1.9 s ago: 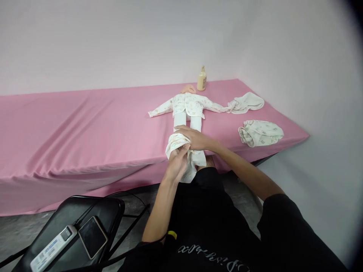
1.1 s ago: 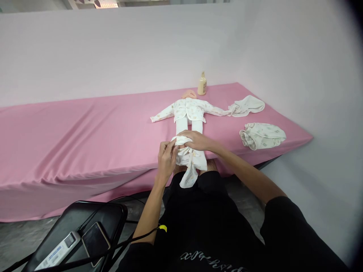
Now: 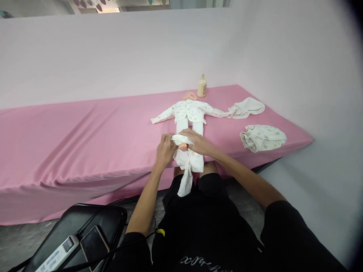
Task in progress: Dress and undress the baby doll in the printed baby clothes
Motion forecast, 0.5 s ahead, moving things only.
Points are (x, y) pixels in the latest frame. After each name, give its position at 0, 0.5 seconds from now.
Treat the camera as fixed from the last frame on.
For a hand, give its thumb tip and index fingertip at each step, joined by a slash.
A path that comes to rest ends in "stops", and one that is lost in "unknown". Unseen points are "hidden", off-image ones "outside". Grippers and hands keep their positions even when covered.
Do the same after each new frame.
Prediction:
right hand: (183, 144)/(177, 135) (201, 158)/(206, 152)

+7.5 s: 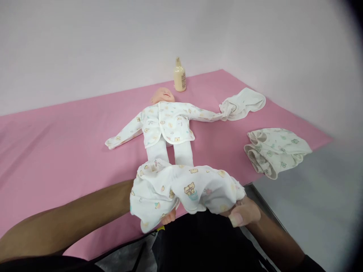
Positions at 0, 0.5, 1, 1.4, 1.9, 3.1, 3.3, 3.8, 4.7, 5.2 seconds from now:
white printed baby pants: hidden (182, 188) (186, 191) (182, 197) (184, 206) (185, 215) (186, 214) (187, 215) (183, 225) (193, 213)

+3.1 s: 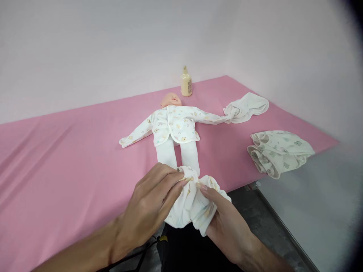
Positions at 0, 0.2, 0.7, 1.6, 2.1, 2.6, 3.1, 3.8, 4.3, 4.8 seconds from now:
white printed baby pants: (193, 200) (193, 200) (194, 200) (191, 207) (199, 201) (207, 194) (208, 190) (212, 184) (213, 184) (201, 179)
left hand: (182, 186)/(190, 182) (181, 188)/(190, 181) (181, 190)/(193, 183) (186, 162)/(201, 163) (192, 155)/(202, 149) (185, 157)/(201, 158) (193, 163)/(206, 158) (204, 171)/(204, 168) (214, 184)/(203, 182) (193, 160)/(191, 159)
right hand: (200, 185)/(190, 174) (202, 184)/(192, 173) (198, 185)/(188, 180) (199, 195)/(192, 189) (216, 189)/(207, 175) (227, 192)/(222, 174) (221, 199)/(217, 179) (219, 169)/(209, 162) (222, 170)/(209, 163) (220, 176)/(209, 167)

